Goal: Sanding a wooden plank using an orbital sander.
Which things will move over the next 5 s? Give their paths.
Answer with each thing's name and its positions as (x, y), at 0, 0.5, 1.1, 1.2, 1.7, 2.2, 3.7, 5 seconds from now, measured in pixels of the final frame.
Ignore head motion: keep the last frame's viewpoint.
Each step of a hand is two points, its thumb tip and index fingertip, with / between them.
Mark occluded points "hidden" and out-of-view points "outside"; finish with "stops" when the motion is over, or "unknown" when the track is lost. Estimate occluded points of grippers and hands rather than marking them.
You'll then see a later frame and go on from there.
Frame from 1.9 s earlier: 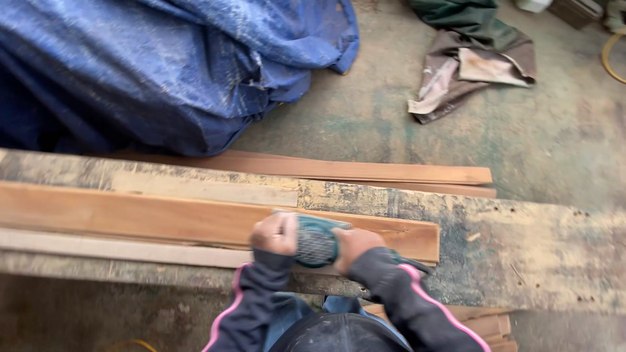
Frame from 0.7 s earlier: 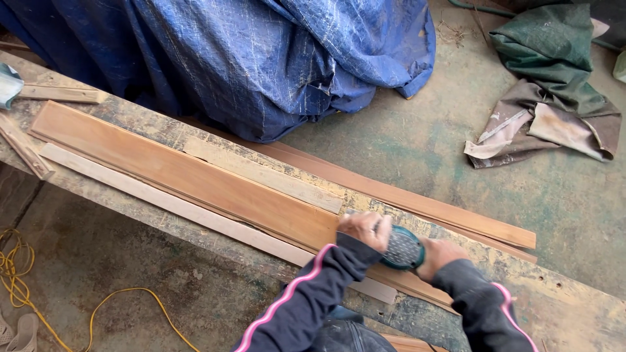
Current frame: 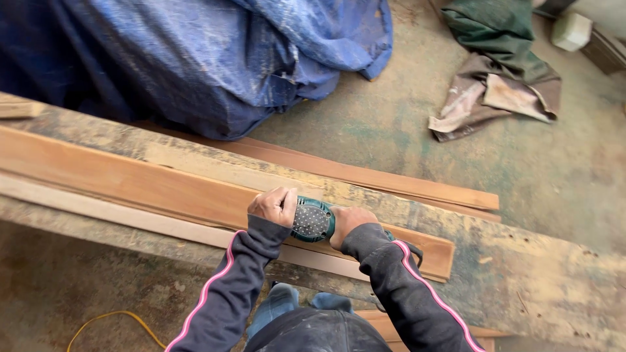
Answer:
teal orbital sander: (312, 220) (403, 239) (420, 252) (406, 250) (317, 237) (316, 247) (285, 236) (454, 254)
left hand: (294, 189)/(289, 202) (337, 222)/(318, 197) (344, 278)/(335, 238) (328, 274)/(320, 237) (315, 208)/(306, 206) (315, 211)/(299, 221) (273, 204)/(270, 211) (457, 220)/(440, 229)
right hand: (336, 233)/(333, 221) (418, 268)/(430, 257) (433, 283)/(447, 279) (421, 279)/(434, 272) (337, 257)/(338, 242) (331, 266)/(335, 244) (307, 259)/(309, 238) (463, 271)/(460, 256)

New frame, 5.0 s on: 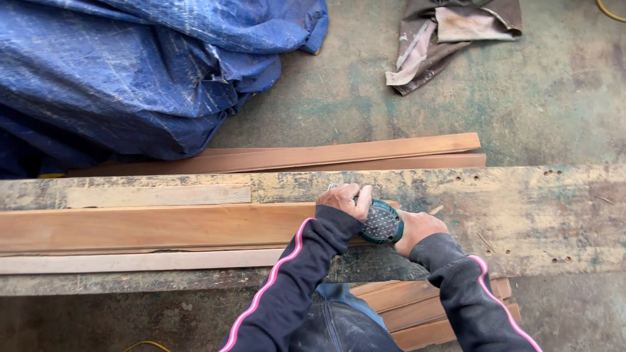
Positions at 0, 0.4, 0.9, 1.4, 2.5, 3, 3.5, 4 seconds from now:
teal orbital sander: (379, 223) (312, 220) (331, 218) (418, 207) (402, 215) (320, 220) (245, 223) (285, 231)
left hand: (369, 188)/(357, 202) (295, 188)/(290, 203) (319, 185)/(310, 198) (410, 171)/(400, 181) (385, 185)/(376, 196) (299, 192)/(292, 208) (220, 199)/(224, 202) (264, 206)/(262, 216)
right hand: (396, 237)/(394, 222) (338, 237)/(336, 220) (354, 237)/(353, 219) (427, 223)/(430, 210) (420, 228)/(411, 212) (348, 228)/(343, 215) (273, 235)/(274, 224) (313, 246)/(311, 231)

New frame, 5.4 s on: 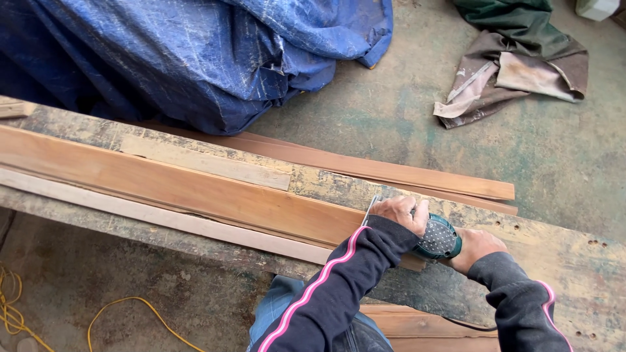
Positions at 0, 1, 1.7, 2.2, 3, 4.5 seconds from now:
teal orbital sander: (435, 239) (287, 217) (182, 195) (207, 191) (230, 203) (279, 239)
left hand: (425, 202)/(413, 212) (262, 187)/(260, 198) (157, 163)/(161, 177) (181, 157)/(184, 173) (199, 169)/(203, 182) (239, 210)/(242, 218)
right hand: (438, 261)/(448, 242) (306, 230)/(311, 214) (201, 213)/(212, 198) (223, 212)/(235, 192) (243, 221)/(259, 207) (307, 251)/(313, 230)

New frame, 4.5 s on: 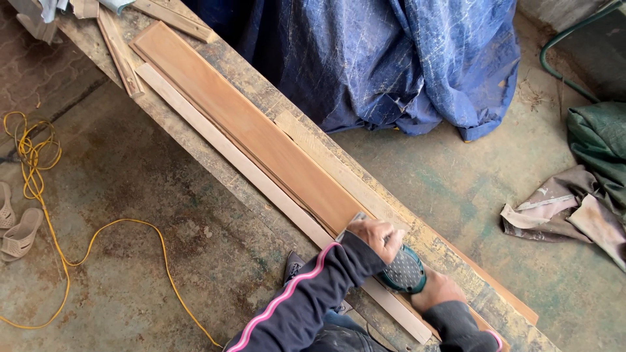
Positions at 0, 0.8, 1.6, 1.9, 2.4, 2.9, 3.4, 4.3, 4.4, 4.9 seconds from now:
teal orbital sander: (401, 269) (342, 206) (438, 284) (427, 267) (357, 203) (291, 141) (309, 161) (509, 341) outside outside
left hand: (401, 232)/(394, 238) (342, 168)/(335, 176) (441, 244)/(429, 252) (431, 228)/(419, 235) (355, 162)/(346, 173) (289, 103)/(284, 111) (308, 127)/(306, 137) (533, 307)/(511, 307) (544, 324)/(529, 327) (536, 325)/(516, 326)
right hand: (410, 289)/(415, 270) (350, 230)/(362, 218) (434, 302)/(448, 291) (423, 286)/(439, 276) (359, 228)/(372, 212) (304, 167)/(312, 155) (323, 190)/(332, 183) outside/(508, 344) outside outside

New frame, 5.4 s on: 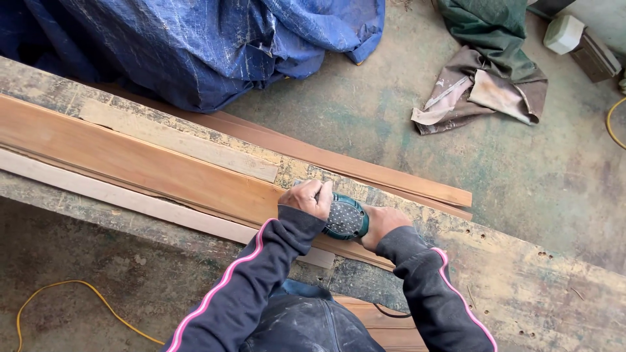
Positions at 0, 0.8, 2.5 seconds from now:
teal orbital sander: (343, 217) (445, 252) (416, 257)
left hand: (327, 183)/(319, 196) (442, 219)/(430, 230) (419, 243)/(405, 256)
right hand: (357, 235)/(357, 213) (445, 273)/(456, 257) (425, 260)/(423, 239)

